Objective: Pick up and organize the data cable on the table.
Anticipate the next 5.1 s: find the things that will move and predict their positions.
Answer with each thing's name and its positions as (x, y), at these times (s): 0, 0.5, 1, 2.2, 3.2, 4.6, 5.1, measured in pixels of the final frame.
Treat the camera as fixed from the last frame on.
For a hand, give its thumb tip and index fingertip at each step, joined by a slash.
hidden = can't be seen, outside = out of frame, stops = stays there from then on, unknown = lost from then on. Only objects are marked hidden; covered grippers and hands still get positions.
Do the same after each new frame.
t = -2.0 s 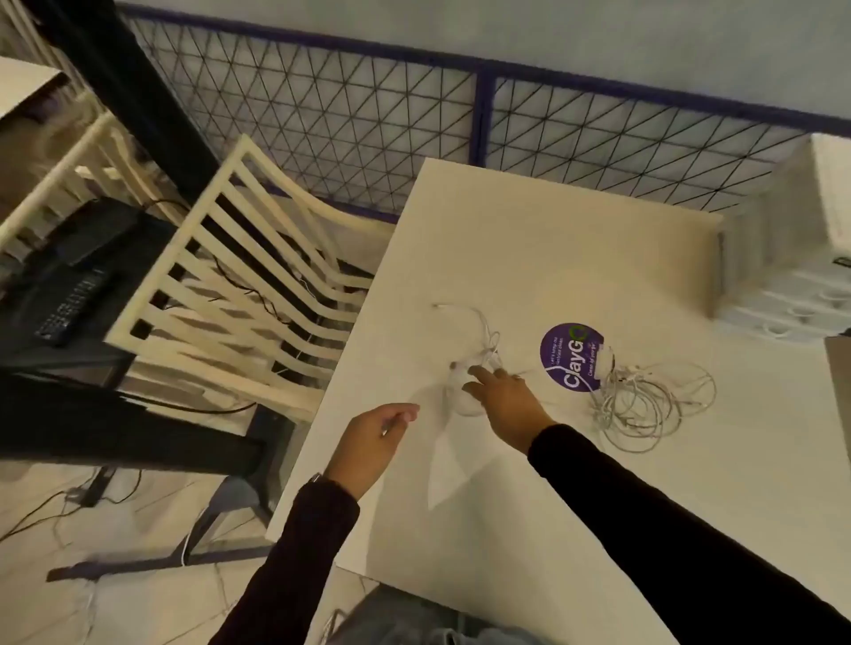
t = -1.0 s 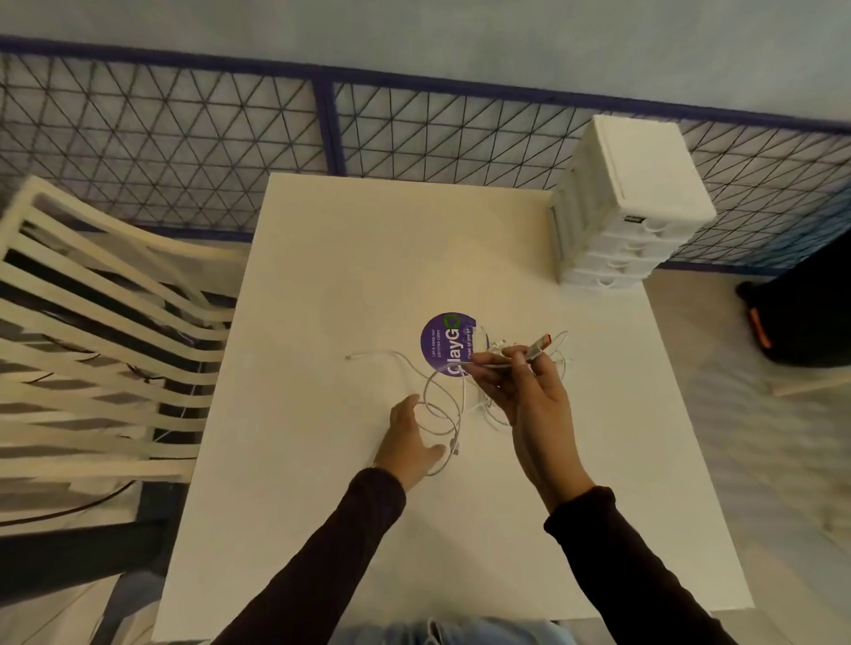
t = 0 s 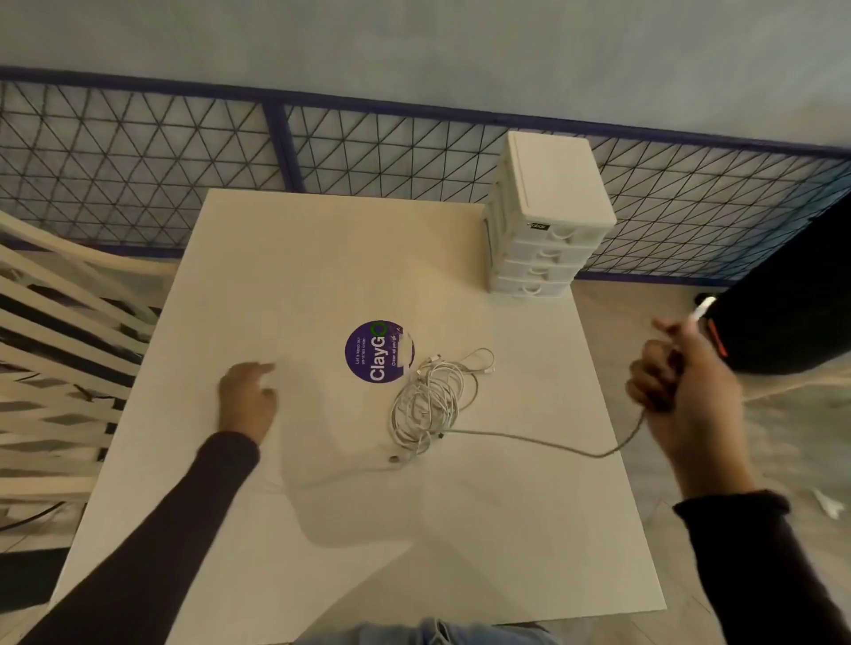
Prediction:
bunch of white data cables: (425, 406) (432, 432) (419, 430) (321, 344) (396, 442) (415, 414) (410, 408)
left hand: (260, 400)/(270, 377) (453, 403)/(468, 401) (443, 390)/(441, 384) (291, 259)/(295, 282) (397, 373)/(394, 358) (362, 480)/(367, 469) (310, 451)/(299, 433)
right hand: (678, 320)/(654, 326) (551, 419)/(525, 436) (559, 439)/(533, 454) (464, 348)/(438, 359) (402, 357)/(367, 354) (561, 278)/(544, 290) (557, 363)/(534, 376)

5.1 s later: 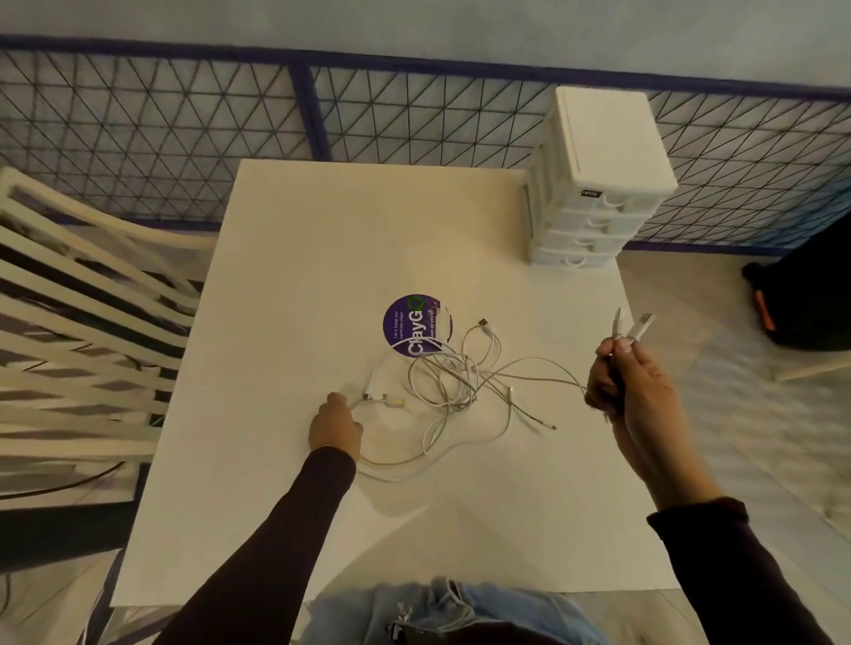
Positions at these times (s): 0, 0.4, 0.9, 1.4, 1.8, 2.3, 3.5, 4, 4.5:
bunch of white data cables: (449, 383) (447, 383) (442, 382) (508, 383) (516, 390) (524, 395) (410, 405) (337, 401) (342, 417)
left hand: (353, 423)/(340, 406) (374, 384)/(382, 375) (355, 342)/(349, 327) (514, 387)/(492, 302) (512, 377)/(498, 322) (522, 341)/(533, 344) (374, 305)/(395, 299) (240, 231)/(262, 204) (412, 377)/(419, 364)
right hand: (617, 343)/(593, 356) (590, 332)/(565, 346) (566, 337)/(542, 350) (531, 348)/(504, 345) (550, 319)/(526, 328) (665, 360)/(649, 382) (567, 364)/(550, 364) (509, 330)/(489, 332) (537, 303)/(519, 303)

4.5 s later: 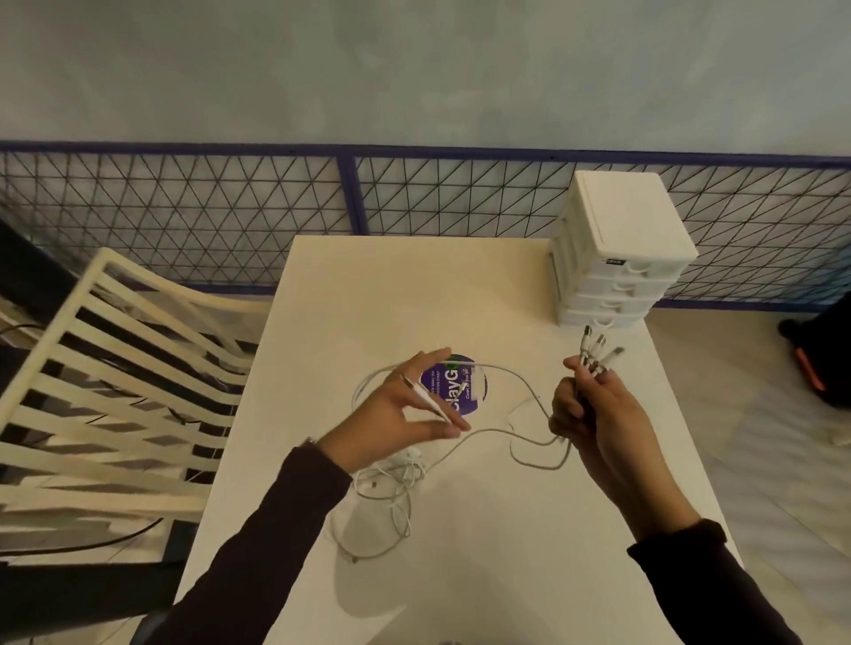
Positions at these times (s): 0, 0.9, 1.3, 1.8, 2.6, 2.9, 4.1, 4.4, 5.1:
bunch of white data cables: (399, 472) (418, 491) (421, 488) (445, 488) (409, 484) (407, 484) (412, 479) (409, 477) (464, 457)
left hand: (463, 434)/(469, 422) (407, 381)/(443, 375) (309, 326)/(311, 325) (483, 424)/(494, 421) (502, 519)/(508, 491) (340, 535)/(365, 516) (391, 567)/(394, 560) (361, 540)/(368, 519) (490, 470)/(504, 461)
right hand: (575, 366)/(559, 366) (625, 378)/(608, 381) (635, 392)/(614, 395) (539, 398)/(511, 404) (590, 394)/(574, 396) (606, 397)/(595, 406) (571, 418)/(562, 424) (565, 431)/(551, 427) (501, 425)/(482, 434)

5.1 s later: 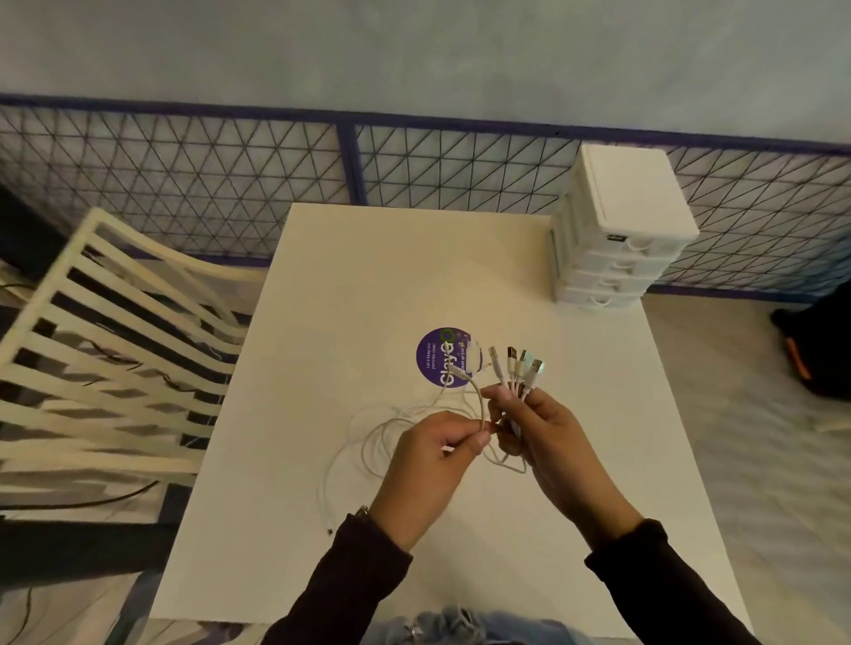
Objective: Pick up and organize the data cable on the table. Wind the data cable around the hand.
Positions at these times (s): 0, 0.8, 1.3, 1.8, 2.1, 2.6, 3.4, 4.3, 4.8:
bunch of white data cables: (459, 419) (464, 465) (477, 466) (484, 470) (484, 472) (475, 467) (469, 470) (544, 407) (517, 370)
left hand: (483, 433)/(498, 425) (503, 398)/(519, 342) (514, 398)/(542, 374) (525, 402)/(551, 377) (518, 383)/(533, 382) (497, 359)/(515, 347) (504, 359)/(541, 392) (370, 212)/(393, 213) (367, 231)/(396, 228)
right hand: (497, 389)/(477, 398) (491, 410)/(472, 439) (498, 409)/(472, 450) (492, 420)/(472, 449) (483, 418)/(475, 448) (481, 411)/(470, 438) (477, 426)/(468, 442) (538, 368)/(542, 402) (550, 400)/(543, 419)

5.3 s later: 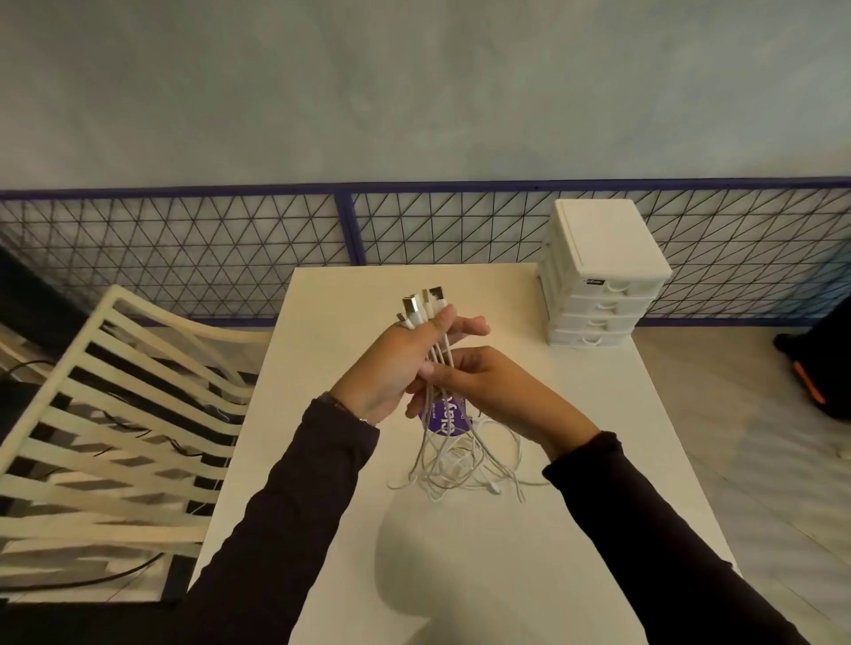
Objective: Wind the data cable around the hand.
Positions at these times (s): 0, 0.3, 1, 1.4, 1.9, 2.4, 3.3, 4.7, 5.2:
bunch of white data cables: (449, 439) (451, 439) (467, 468) (495, 457) (489, 459) (472, 442) (465, 408) (429, 403) (432, 411)
left hand: (450, 304)/(484, 330) (462, 317)/(491, 358) (421, 291)/(415, 298) (395, 291)/(393, 293) (456, 368)/(500, 422) (452, 343)/(500, 360) (357, 268)/(397, 264) (271, 273)/(274, 275) (308, 273)/(309, 278)
right hand: (417, 367)/(410, 392) (419, 361)/(414, 408) (440, 429)/(437, 467) (468, 425)/(473, 466) (466, 401)/(468, 437) (447, 400)/(437, 439) (469, 429)/(477, 456) (527, 418)/(522, 421) (505, 456)/(530, 431)

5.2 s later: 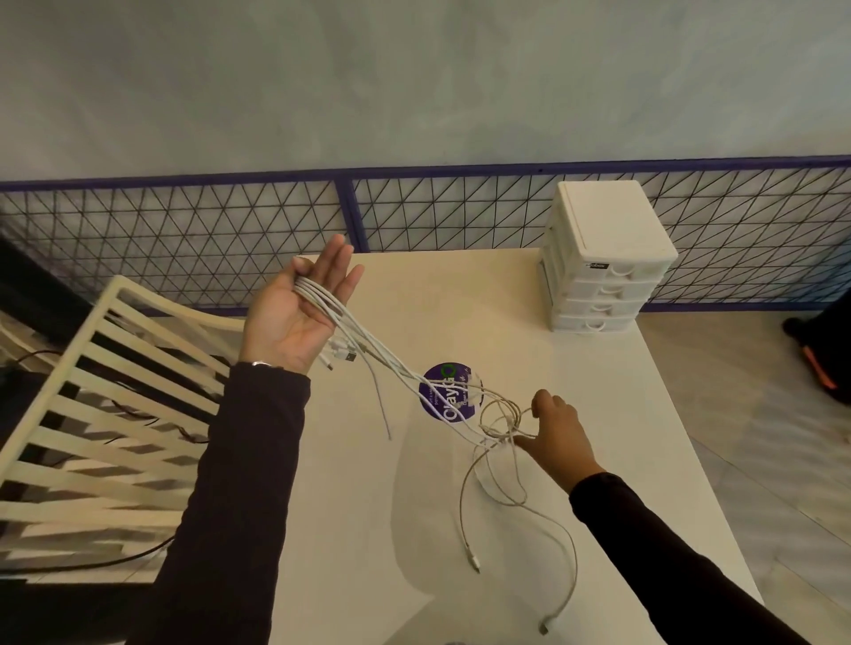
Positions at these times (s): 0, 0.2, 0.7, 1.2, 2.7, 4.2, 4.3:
bunch of white data cables: (432, 396) (429, 397) (427, 385) (422, 404) (411, 397) (402, 382) (401, 378)
left hand: (305, 259)/(305, 264) (294, 263)/(296, 267) (238, 288)/(239, 285) (322, 298)/(319, 295) (207, 299)/(200, 302) (196, 340)/(186, 347) (194, 343)/(184, 351)
right hand: (507, 442)/(532, 416) (518, 427)/(512, 423) (609, 401)/(581, 402) (563, 372)/(487, 412) (590, 423)/(583, 410) (546, 357)/(534, 356) (564, 351)/(560, 343)

